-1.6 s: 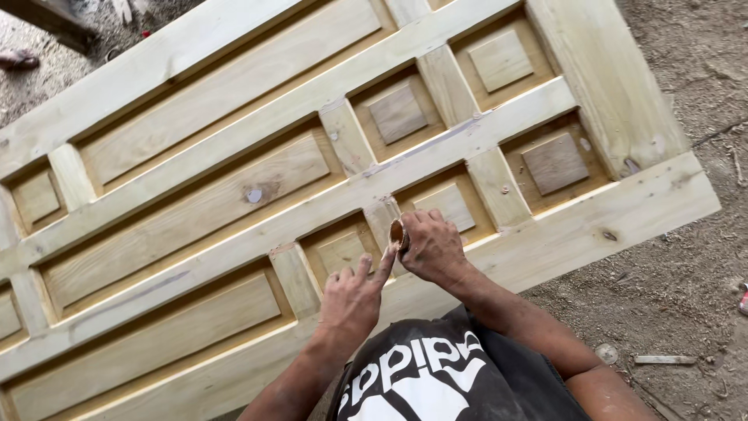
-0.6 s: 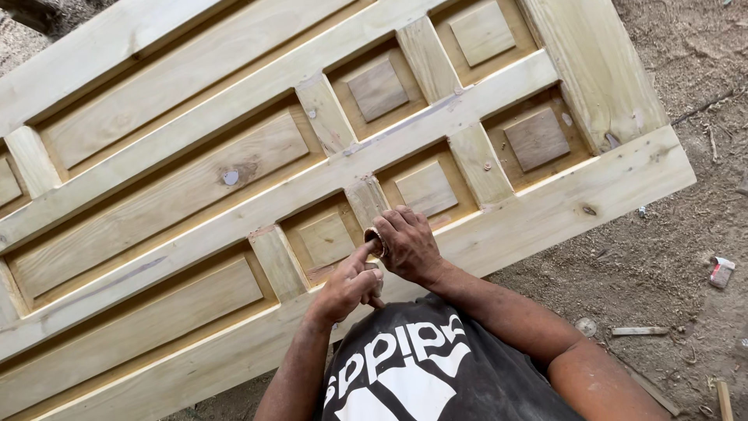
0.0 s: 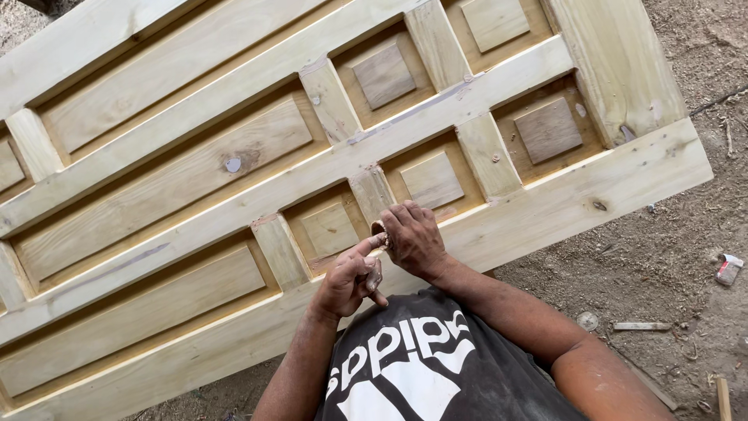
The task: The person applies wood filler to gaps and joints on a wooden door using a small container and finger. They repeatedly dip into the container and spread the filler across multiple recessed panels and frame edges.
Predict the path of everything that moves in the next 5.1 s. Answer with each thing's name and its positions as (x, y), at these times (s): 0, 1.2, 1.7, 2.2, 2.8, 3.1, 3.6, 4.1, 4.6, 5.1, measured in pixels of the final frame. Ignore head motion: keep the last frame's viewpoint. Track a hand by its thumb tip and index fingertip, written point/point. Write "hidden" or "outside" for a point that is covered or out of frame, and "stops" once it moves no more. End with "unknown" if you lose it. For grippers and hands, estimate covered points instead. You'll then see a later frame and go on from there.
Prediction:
small cylindrical container of wood filler: (381, 233) (358, 258) (452, 267) (492, 266) (461, 240) (460, 251) (461, 321) (361, 358) (300, 352) (195, 399)
left hand: (370, 261)/(389, 236) (342, 290)/(364, 265) (344, 165)/(329, 135) (345, 156)/(340, 139) (420, 266)/(414, 236) (400, 291)/(394, 264) (339, 326)/(340, 302) (298, 352)/(306, 328) (257, 401)/(260, 374) outside
right hand: (381, 231)/(384, 215) (355, 258)/(354, 239) (439, 272)/(456, 253) (475, 271)/(499, 250) (449, 249)/(459, 221) (444, 268)/(455, 240) (447, 319)/(459, 295) (349, 365)/(360, 333) (292, 375)/(291, 340) outside/(187, 386)

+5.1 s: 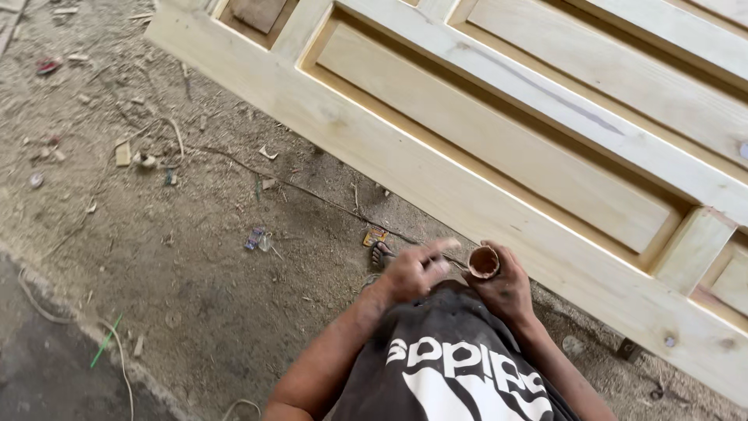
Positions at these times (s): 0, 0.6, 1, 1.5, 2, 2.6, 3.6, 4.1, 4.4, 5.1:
small cylindrical container of wood filler: (484, 262) (447, 221) (441, 133) (347, 92) (300, 59) (342, 84) (363, 103) (353, 101) stops
left hand: (445, 263)/(456, 240) (385, 167)/(397, 140) (385, 158)/(398, 154) (344, 111)/(362, 111) (258, 58)/(290, 62) (283, 83)/(275, 58) (284, 75)/(287, 65) (276, 71)/(281, 59) (227, 43)/(220, 19) (233, 43)/(232, 31)
right hand: (462, 277)/(484, 244) (422, 227)/(451, 209) (417, 140)/(443, 121) (348, 102)/(349, 65) (301, 66)/(308, 35) (333, 95)/(345, 63) (353, 113)/(367, 79) (344, 112)/(356, 78) (344, 115)/(357, 81) (343, 109)/(356, 77)

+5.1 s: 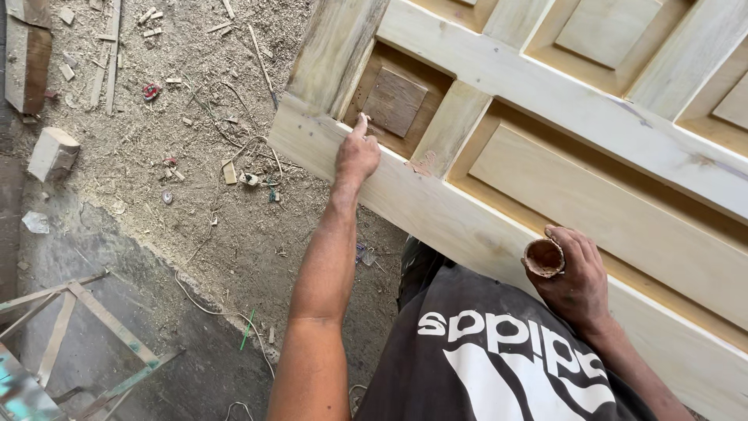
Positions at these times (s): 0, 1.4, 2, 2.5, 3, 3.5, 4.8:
small cylindrical container of wood filler: (543, 257) (552, 259) (552, 255) (524, 261) (417, 203) (376, 188) (366, 185)
left hand: (367, 139)/(360, 117) (346, 118)/(354, 96) (330, 133)/(350, 114) (335, 131)/(358, 117) (350, 153)/(373, 144) (348, 203)/(379, 194) (332, 189)/(360, 179)
right hand: (526, 261)/(550, 230) (531, 266)/(559, 234) (531, 259)/(562, 229) (505, 263)/(535, 232) (404, 210)/(425, 183) (373, 191)/(388, 166) (365, 182)/(377, 162)

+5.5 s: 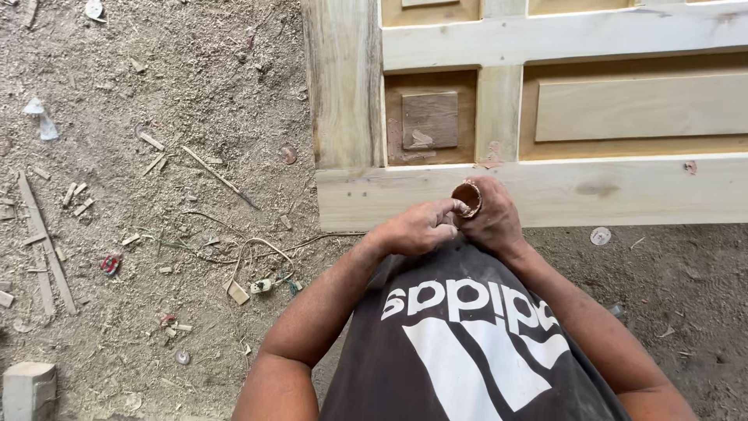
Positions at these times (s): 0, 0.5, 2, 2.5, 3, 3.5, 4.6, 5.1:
small cylindrical container of wood filler: (466, 200) (475, 196) (488, 199) (490, 201) (493, 199) (490, 203) (491, 226) (461, 266)
left hand: (450, 230)/(464, 209) (402, 166)/(396, 124) (391, 172)/(400, 140) (387, 182)/(395, 149) (387, 175)/(390, 136) (397, 164)/(407, 129) (345, 181)/(373, 168) (363, 169)/(387, 162)
right hand: (457, 209)/(467, 185) (463, 206)/(478, 182) (470, 212)/(487, 188) (473, 213)/(492, 187) (474, 212)/(493, 187) (470, 214)/(491, 187) (469, 235)/(495, 211) (438, 268)/(470, 252)

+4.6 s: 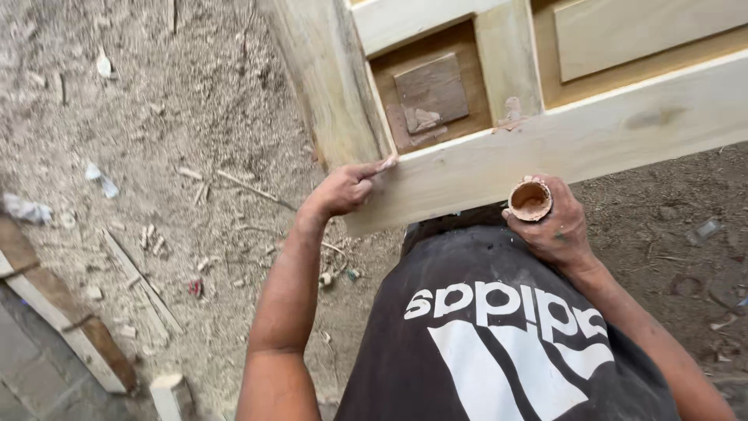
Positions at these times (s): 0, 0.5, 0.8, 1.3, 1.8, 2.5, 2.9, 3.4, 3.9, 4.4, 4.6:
small cylindrical container of wood filler: (529, 200) (504, 250) (488, 311) (449, 320) (389, 295) (327, 252) (317, 227) (244, 73) outside outside outside
left hand: (363, 187)/(389, 165) (378, 171)/(401, 155) (350, 175)/(386, 161) (362, 165)/(392, 154) (363, 156)/(399, 155) (294, 189)/(336, 181) (272, 196)/(300, 189) (211, 104)/(245, 83) outside outside/(311, 9) outside/(314, 9)
right hand: (507, 215)/(531, 183) (480, 256)/(511, 234) (466, 308)/(499, 294) (429, 316)/(460, 308) (370, 286)/(402, 286) (306, 241)/(340, 245) (299, 219)/(333, 218) (236, 77)/(253, 48) outside outside outside

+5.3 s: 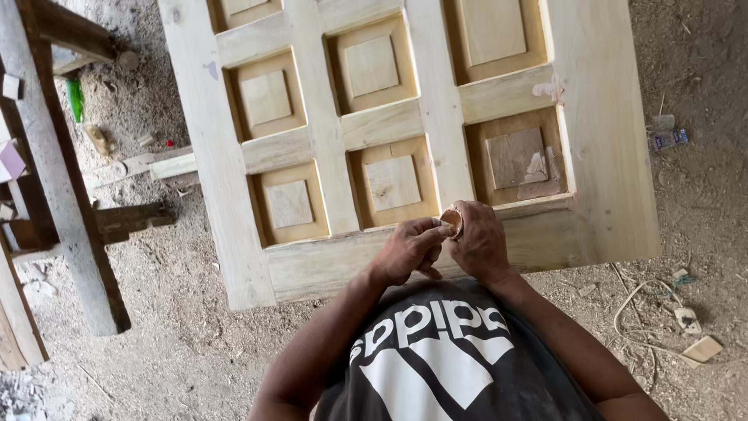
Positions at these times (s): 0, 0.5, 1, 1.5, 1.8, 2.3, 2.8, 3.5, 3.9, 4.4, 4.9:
small cylindrical container of wood filler: (451, 222) (462, 218) (473, 230) (467, 235) (467, 238) (460, 231) (467, 238) (464, 238) (466, 240) (481, 241) (480, 237)
left hand: (444, 227)/(452, 235) (388, 196)/(404, 188) (387, 189)/(382, 145) (375, 181)/(385, 148) (369, 164)/(387, 146) (385, 183)/(381, 138) (368, 166)/(382, 147) (370, 177)/(383, 149) (370, 198)/(381, 181) (439, 169)/(420, 134) (409, 180)/(419, 146)
right hand: (448, 233)/(457, 203) (441, 228)/(465, 197) (454, 238)/(479, 208) (451, 244)/(471, 212) (451, 245)/(472, 214) (445, 245)/(464, 212) (451, 245)/(471, 213) (447, 248)/(467, 216) (448, 247)/(468, 216) (461, 254)/(480, 220) (463, 249)/(479, 215)

